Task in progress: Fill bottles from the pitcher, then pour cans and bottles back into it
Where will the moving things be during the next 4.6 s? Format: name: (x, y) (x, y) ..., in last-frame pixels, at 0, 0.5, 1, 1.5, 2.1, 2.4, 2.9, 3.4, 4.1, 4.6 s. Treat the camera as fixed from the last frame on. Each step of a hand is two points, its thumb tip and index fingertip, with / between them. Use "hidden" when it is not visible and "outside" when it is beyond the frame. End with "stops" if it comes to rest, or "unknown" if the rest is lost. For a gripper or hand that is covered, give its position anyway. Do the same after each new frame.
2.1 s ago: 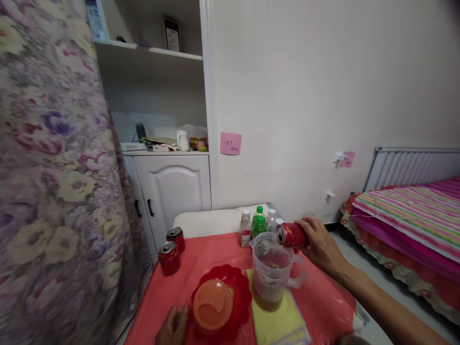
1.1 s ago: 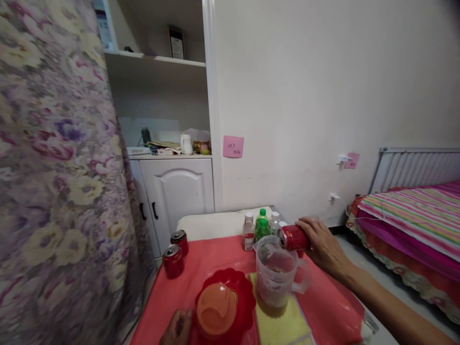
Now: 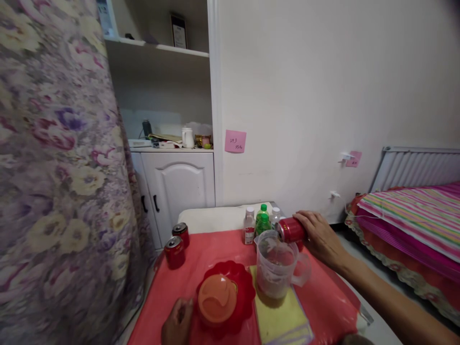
red drink can: (291, 230) (291, 227) (291, 224) (293, 222) (291, 221) (292, 220) (289, 221) (287, 223) (281, 230) (280, 235)
right hand: (303, 231)/(293, 217) (301, 227)/(292, 214) (303, 224)/(293, 211) (304, 221)/(295, 209) (303, 221)/(293, 208) (302, 220)/(292, 207) (301, 218)/(290, 207) (299, 217)/(285, 208) (287, 223)/(276, 215) (286, 229)/(274, 223)

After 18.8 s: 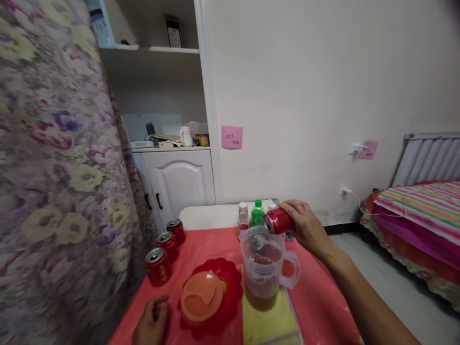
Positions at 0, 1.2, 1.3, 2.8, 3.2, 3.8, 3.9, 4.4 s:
red drink can: (280, 220) (274, 222) (273, 222) (282, 217) (281, 214) (273, 216) (271, 218) (264, 230)
left hand: (166, 302)/(166, 300) (167, 303)/(166, 300) (167, 303)/(167, 300) (164, 304)/(167, 302) (164, 304)/(166, 301) (164, 304)/(166, 301) (164, 303)/(166, 302) (169, 307)/(174, 304)
right hand: (290, 221)/(277, 205) (285, 220)/(272, 207) (284, 220)/(272, 208) (296, 213)/(280, 202) (296, 209)/(278, 199) (293, 209)/(268, 202) (291, 210)/(266, 204) (271, 223)/(256, 218)

